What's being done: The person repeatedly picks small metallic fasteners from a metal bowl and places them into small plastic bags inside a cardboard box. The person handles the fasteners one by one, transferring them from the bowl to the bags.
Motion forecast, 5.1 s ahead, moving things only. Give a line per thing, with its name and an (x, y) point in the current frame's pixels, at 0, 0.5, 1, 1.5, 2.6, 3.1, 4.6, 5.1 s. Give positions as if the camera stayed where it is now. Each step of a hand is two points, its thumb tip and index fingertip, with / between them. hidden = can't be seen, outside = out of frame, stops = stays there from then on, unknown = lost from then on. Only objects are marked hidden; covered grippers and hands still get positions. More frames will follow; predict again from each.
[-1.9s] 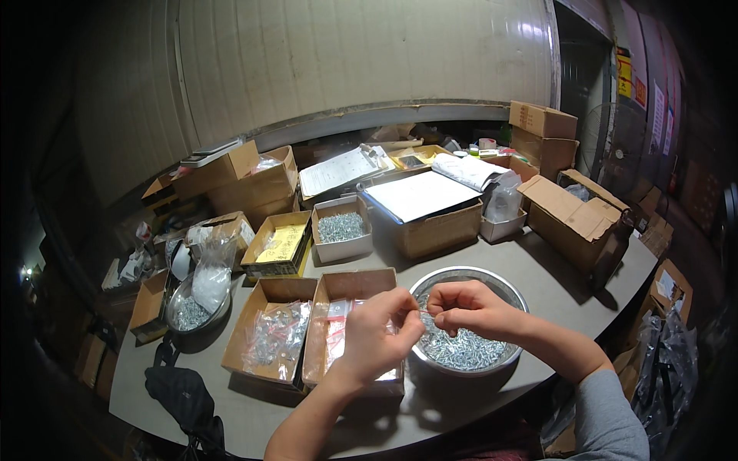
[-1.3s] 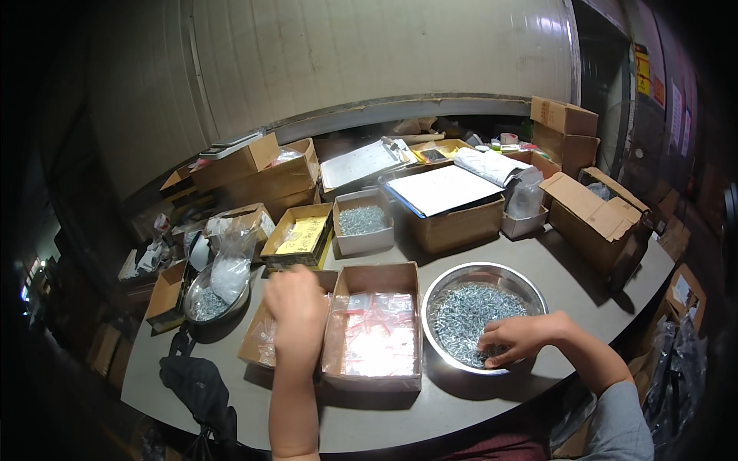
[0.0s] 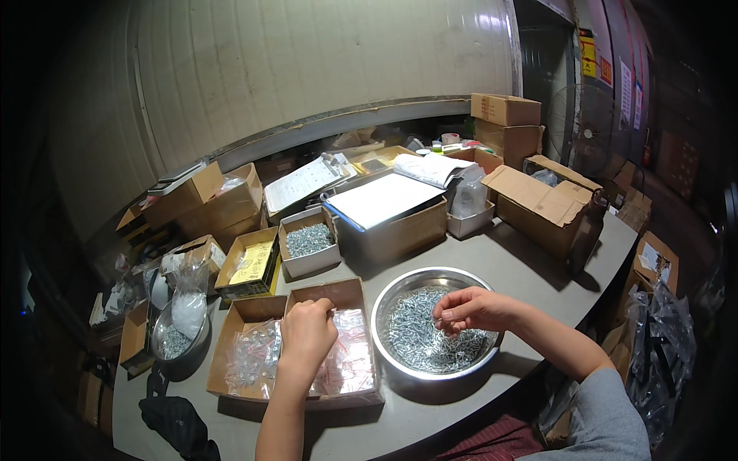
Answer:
small clear zip bag: (331, 313) (335, 307) (343, 312) (373, 317) (404, 339) (412, 337) (392, 334) (396, 338)
pinch of small silver screws: (444, 326) (447, 315) (443, 343) (439, 342) (447, 312) (422, 315) hidden hidden
left hand: (326, 317)/(329, 309) (330, 304)/(330, 299) (338, 311)/(341, 307) (376, 318)/(367, 321) (414, 342)/(405, 336) (425, 346)/(415, 341) (395, 337)/(403, 320) (388, 345)/(402, 325)
right hand: (445, 314)/(433, 316) (443, 297)/(440, 307) (434, 336)/(432, 348) (437, 328)/(426, 336) (438, 291)/(430, 299) (416, 299)/(406, 302) (453, 356)/(446, 353) (458, 354)/(450, 354)

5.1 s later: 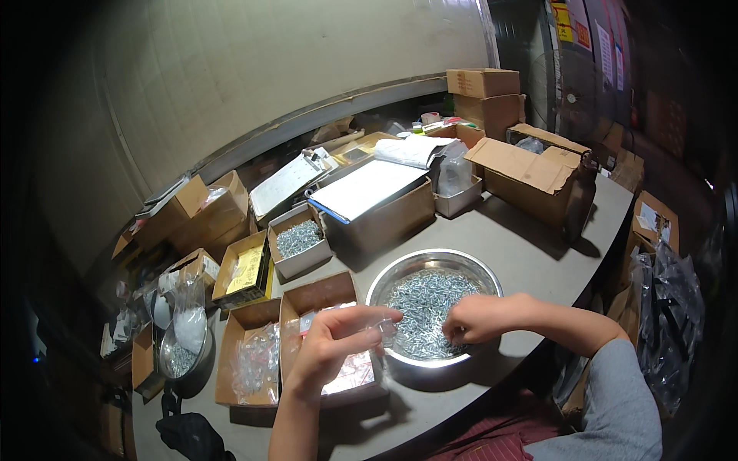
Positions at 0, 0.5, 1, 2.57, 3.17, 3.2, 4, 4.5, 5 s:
small clear zip bag: (387, 330) (391, 332) (402, 332) (409, 327) (396, 335) (395, 336) (235, 331) (304, 307) (359, 312)
left hand: (380, 337)/(394, 315) (395, 332)/(402, 317) (403, 335)/(403, 316) (403, 327)/(400, 322) (387, 321)/(384, 327) (386, 322)/(383, 327) (228, 337)/(233, 333) (296, 302)/(292, 298) (353, 304)/(349, 300)
right hand: (460, 337)/(452, 337) (450, 351)/(450, 346) (438, 314)/(427, 307) (421, 327)/(419, 310) (396, 322)/(396, 323) (396, 322)/(396, 323) (452, 352)/(453, 332) (379, 324)/(366, 298) (364, 305)/(363, 296)

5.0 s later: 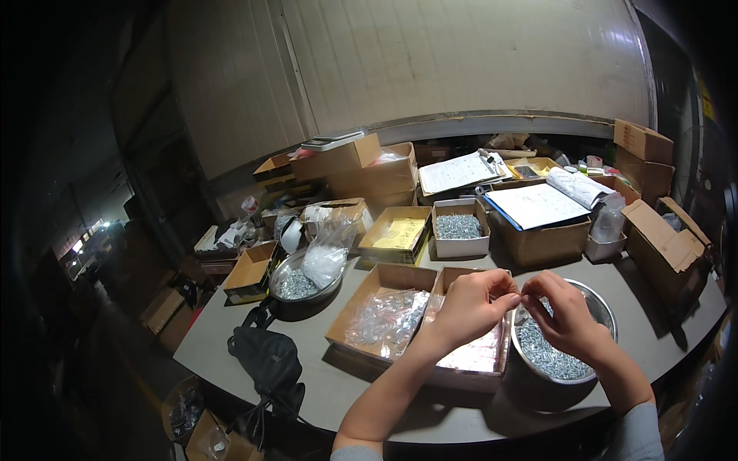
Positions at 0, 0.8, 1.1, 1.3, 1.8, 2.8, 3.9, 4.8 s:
cardboard box of empty red-striped zip bags: (467, 330) (467, 330) (467, 330) (467, 330) (457, 310) (454, 304) stops
small bunch of clear red-striped zip bags: hidden hidden hidden hidden hidden (558, 306) (566, 329) (566, 329)
small clear zip bag: hidden hidden hidden hidden hidden hidden (555, 354) (535, 311)
left hand: (518, 298)/(512, 293) (438, 309)/(429, 289) (475, 364)/(480, 340) (471, 365)/(476, 340) (453, 321)/(457, 315) (532, 313)/(548, 288) (554, 369)/(546, 350) (539, 310)/(537, 306)

